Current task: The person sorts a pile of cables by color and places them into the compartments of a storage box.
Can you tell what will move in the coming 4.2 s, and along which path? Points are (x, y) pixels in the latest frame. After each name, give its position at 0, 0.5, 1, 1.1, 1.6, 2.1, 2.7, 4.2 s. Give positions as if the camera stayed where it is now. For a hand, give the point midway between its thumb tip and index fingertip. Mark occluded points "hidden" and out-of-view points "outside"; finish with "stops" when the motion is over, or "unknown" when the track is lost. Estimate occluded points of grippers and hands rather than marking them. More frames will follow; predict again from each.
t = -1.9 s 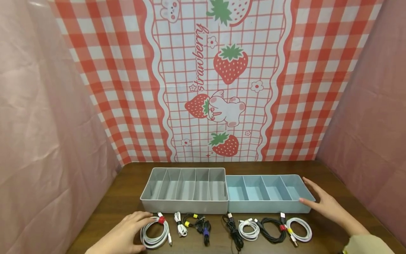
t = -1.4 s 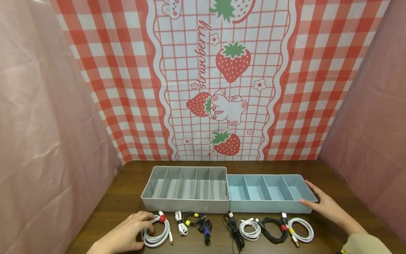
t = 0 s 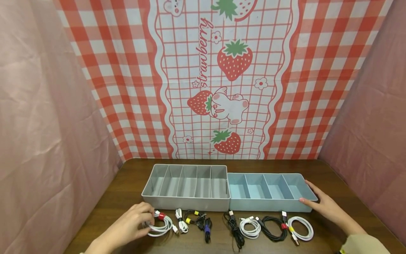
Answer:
white coiled cable with red tie: (160, 224) (160, 221) (160, 214) (160, 213) (162, 203) (163, 189) (166, 177) (171, 179)
left hand: (156, 226) (158, 216) (157, 210) (157, 208) (158, 201) (160, 188) (165, 175) (172, 174)

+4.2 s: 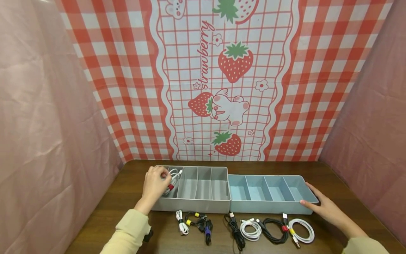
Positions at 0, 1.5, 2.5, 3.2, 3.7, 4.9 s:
left hand: (172, 175) (175, 179) (177, 187) (182, 195) (186, 208) (186, 221)

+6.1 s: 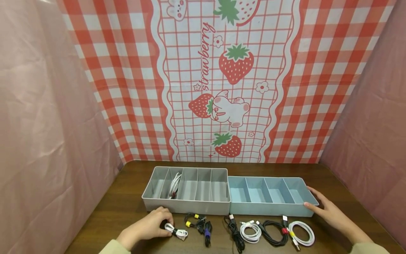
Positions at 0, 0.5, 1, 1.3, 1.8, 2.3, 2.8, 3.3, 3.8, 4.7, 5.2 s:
small white cable bundle with black tie: (176, 231) (175, 229) (175, 227) (175, 226) (174, 222) (174, 216) (174, 210) (176, 202) (177, 193) (181, 183) (184, 180)
left hand: (175, 230) (175, 227) (176, 225) (176, 224) (176, 221) (176, 215) (176, 210) (177, 201) (179, 193) (184, 181) (187, 180)

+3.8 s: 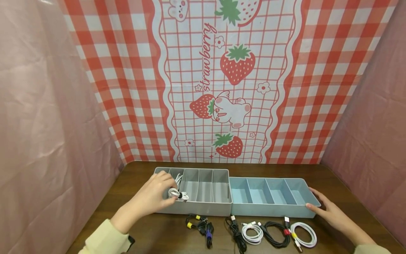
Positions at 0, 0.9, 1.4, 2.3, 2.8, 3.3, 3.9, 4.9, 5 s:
small white cable bundle with black tie: (179, 194) (183, 183) (185, 181) (188, 183) (189, 185) (189, 187) (190, 193) (190, 197) (190, 197)
left hand: (180, 194) (186, 182) (189, 181) (192, 182) (194, 185) (195, 186) (194, 187) (199, 185) (200, 185)

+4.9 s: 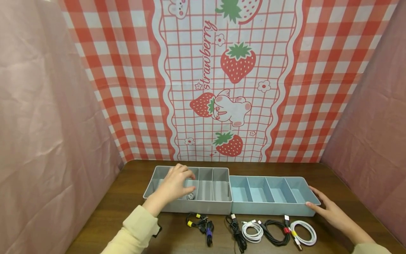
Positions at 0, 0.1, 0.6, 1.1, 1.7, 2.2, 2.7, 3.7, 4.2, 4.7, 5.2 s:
left hand: (200, 184) (200, 184) (205, 185) (212, 187) (225, 195) (237, 205) (245, 214) (257, 227) (259, 231) (256, 233) (255, 234)

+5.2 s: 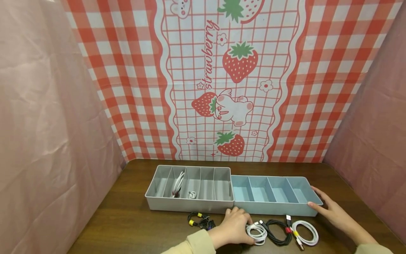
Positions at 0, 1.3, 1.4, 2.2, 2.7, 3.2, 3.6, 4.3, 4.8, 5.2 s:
small white coiled cable: (257, 233) (258, 228) (258, 227) (255, 224) (251, 219) (245, 213) (240, 208) (231, 195) (223, 187) (218, 184)
left hand: (256, 234) (254, 230) (254, 230) (253, 225) (250, 220) (245, 214) (239, 210) (230, 196) (223, 188) (218, 185)

